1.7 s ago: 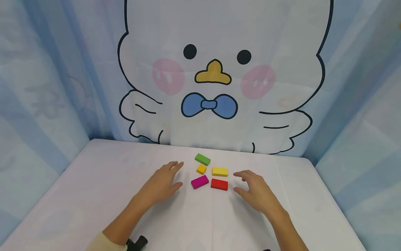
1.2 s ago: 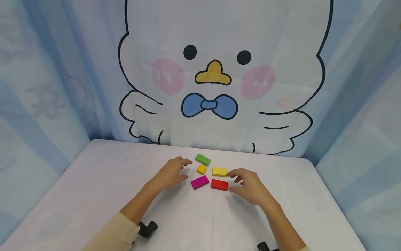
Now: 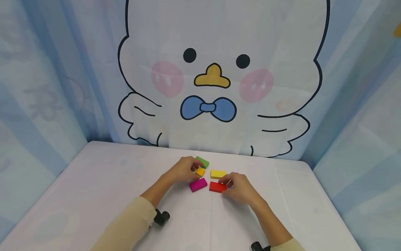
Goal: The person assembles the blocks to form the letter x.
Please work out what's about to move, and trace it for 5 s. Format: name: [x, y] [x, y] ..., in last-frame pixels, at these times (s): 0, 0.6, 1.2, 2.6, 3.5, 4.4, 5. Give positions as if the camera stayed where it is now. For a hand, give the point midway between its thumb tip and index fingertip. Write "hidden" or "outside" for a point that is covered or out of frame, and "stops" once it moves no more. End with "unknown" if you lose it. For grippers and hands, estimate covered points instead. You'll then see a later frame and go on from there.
small yellow square block: [200, 172] [200, 171] [200, 171] [201, 181] [204, 194] [206, 200] [206, 200]
red rectangular block: [218, 187] [217, 187] [218, 187] [221, 188] [227, 190] [229, 195] [229, 196]
left hand: [203, 171] [205, 171] [204, 172] [206, 181] [208, 196] [211, 201] [210, 202]
right hand: [221, 187] [220, 187] [220, 187] [223, 187] [229, 189] [232, 195] [232, 196]

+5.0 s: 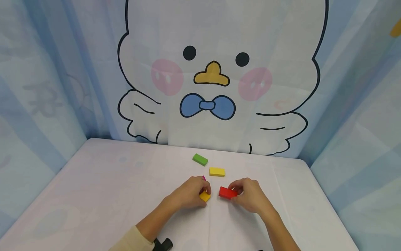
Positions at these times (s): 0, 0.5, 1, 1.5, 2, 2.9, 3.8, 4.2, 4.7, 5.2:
red rectangular block: [228, 193] [227, 195] [226, 198] [224, 201] [221, 205] [220, 207] [216, 207] stops
left hand: [209, 199] [204, 201] [202, 210] [202, 211] unknown
right hand: [230, 193] [229, 195] [229, 198] [226, 201] [223, 206] [223, 207] [217, 209] stops

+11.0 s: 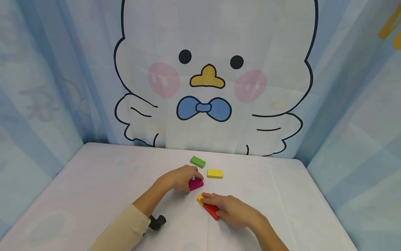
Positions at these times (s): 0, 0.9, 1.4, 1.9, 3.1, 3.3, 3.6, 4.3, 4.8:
magenta rectangular block: [195, 184] [192, 186] [189, 190] [186, 194] [186, 204] [187, 205] [188, 207] [192, 209] [193, 209]
left hand: [199, 186] [196, 187] [193, 192] [191, 195] [190, 206] [190, 206] [190, 207] [193, 208] [194, 208]

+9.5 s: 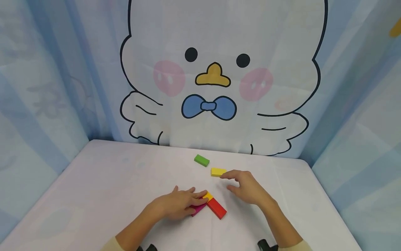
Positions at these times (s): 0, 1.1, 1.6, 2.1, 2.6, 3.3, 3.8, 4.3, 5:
right hand: [225, 182] [222, 172] [221, 172] [221, 172] [221, 172] [222, 173] [222, 173] [222, 174] [221, 177]

